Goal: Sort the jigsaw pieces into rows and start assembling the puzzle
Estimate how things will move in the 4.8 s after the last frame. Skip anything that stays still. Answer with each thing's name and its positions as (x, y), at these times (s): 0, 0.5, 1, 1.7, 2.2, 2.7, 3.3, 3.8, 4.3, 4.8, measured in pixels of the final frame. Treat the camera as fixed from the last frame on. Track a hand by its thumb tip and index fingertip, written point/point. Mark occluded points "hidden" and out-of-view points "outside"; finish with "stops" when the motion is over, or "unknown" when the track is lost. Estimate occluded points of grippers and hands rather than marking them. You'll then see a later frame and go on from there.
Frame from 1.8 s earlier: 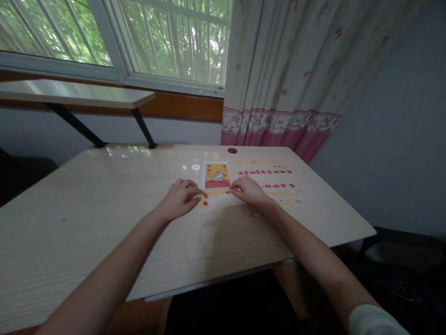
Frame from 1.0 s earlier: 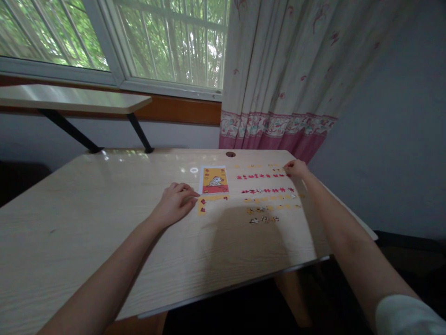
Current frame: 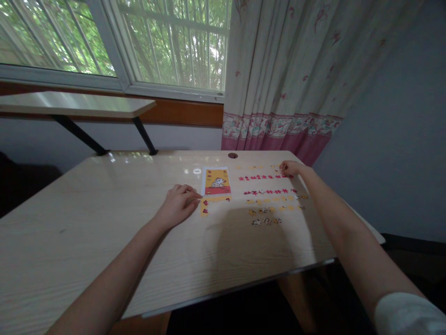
yellow jigsaw piece with red mark: (281, 168) (251, 178) (219, 206) (225, 196) (229, 202) stops
left hand: (197, 202)/(202, 198) (205, 201)/(208, 201) (219, 210)/(219, 208) (211, 196)/(211, 196) (200, 203)/(204, 199) stops
right hand: (283, 174)/(281, 171) (254, 174)/(255, 175) (218, 207)/(220, 205) (227, 198)/(224, 191) (232, 204)/(231, 199) (232, 203)/(232, 201) (233, 203)/(232, 201) (232, 202)/(231, 198) (231, 202)/(228, 200) (231, 203)/(229, 203)

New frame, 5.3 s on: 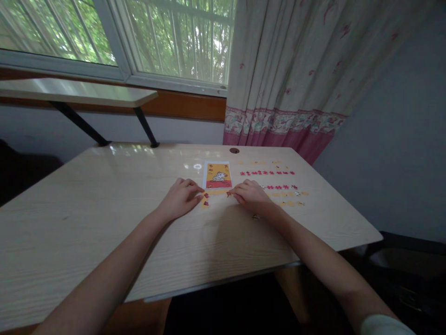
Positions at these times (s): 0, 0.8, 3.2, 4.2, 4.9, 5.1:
yellow jigsaw piece with dark marks: (274, 163) (274, 163) (272, 162) (223, 195) (235, 186) (236, 185)
left hand: (202, 197)/(205, 192) (205, 200)/(206, 193) (200, 191)/(202, 192) (218, 196)/(218, 199) (201, 193)/(202, 188) (203, 198)/(205, 190)
right hand: (235, 196)/(230, 194) (230, 195)/(230, 193) (272, 162)/(271, 163) (226, 199)/(225, 195) (238, 189)/(238, 184) (240, 188)/(240, 183)

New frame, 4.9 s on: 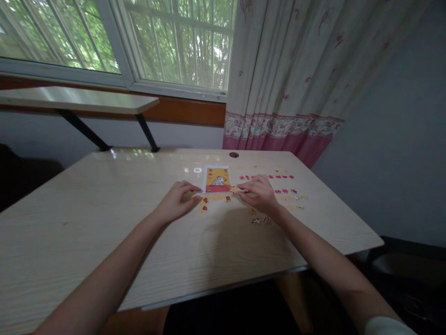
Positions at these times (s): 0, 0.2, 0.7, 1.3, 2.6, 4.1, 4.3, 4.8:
yellow jigsaw piece with dark marks: (234, 191) (236, 189) (231, 201) (230, 203) stops
left hand: (201, 197)/(202, 193) (202, 203)/(204, 194) (204, 207)/(205, 196) (204, 207)/(205, 196) (203, 207)/(205, 196) (202, 208)/(205, 197) (202, 208)/(204, 197) (199, 200)/(202, 194)
right hand: (238, 193)/(238, 189) (239, 192)/(239, 187) (234, 205)/(233, 201) (233, 207)/(232, 202) (237, 196)/(233, 193) (231, 203)/(229, 198) (231, 203)/(229, 198) (248, 180)/(247, 182)

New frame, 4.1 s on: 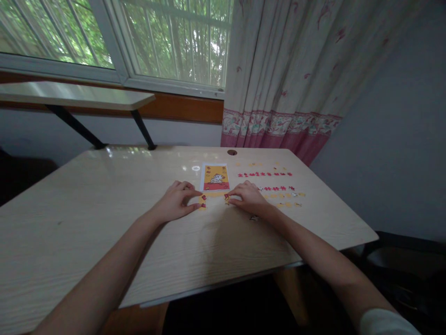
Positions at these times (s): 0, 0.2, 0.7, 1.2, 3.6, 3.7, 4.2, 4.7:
yellow jigsaw piece with brown pattern: (284, 168) (284, 168) (284, 168) hidden hidden (271, 165) (221, 204) (219, 201)
left hand: (200, 206)/(203, 195) (200, 206)/(202, 195) (197, 197)/(200, 191) (195, 196)/(198, 193) (196, 196)/(199, 193) (197, 196)/(199, 193) (216, 207)/(215, 209) (214, 202)/(214, 205)
right hand: (229, 201)/(228, 195) (229, 201)/(227, 195) (246, 178)/(245, 180) (258, 164)/(256, 162) unknown

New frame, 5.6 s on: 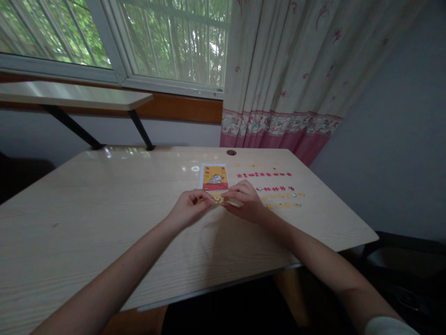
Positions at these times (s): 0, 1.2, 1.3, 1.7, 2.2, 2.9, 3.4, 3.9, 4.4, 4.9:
yellow jigsaw piece with brown pattern: (219, 199) (228, 206) stops
left hand: (214, 202)/(213, 204) (200, 206)/(202, 195) stops
right hand: (223, 206)/(221, 199) (231, 210)/(232, 206) (232, 210)/(232, 205) (231, 210)/(229, 206) (232, 208)/(231, 208) (229, 205)/(227, 197) stops

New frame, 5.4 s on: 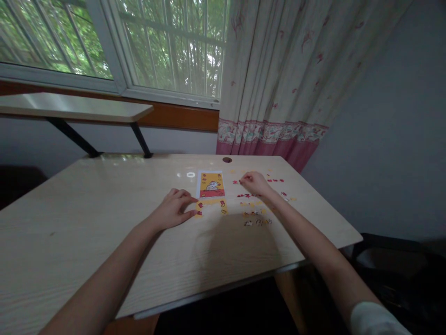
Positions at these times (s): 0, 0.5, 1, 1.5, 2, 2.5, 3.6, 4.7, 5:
yellow jigsaw piece with curved line: (249, 172) (250, 171) (252, 174) (227, 187) hidden hidden hidden (210, 202) (218, 194)
left hand: (197, 212)/(198, 202) (195, 208)/(197, 201) (194, 208)/(197, 200) (201, 205)/(204, 202) (196, 199)/(197, 201) (192, 195)/(192, 196) (190, 198)/(192, 199) (207, 201)/(205, 205) (195, 202)/(198, 197)
right hand: (242, 181)/(241, 183) (252, 175)/(248, 172) (255, 179)/(252, 177) (229, 185)/(230, 186) (208, 219)/(208, 219) (191, 258)/(189, 256) (207, 241)/(202, 242) (211, 205)/(209, 198) (218, 198)/(217, 192)

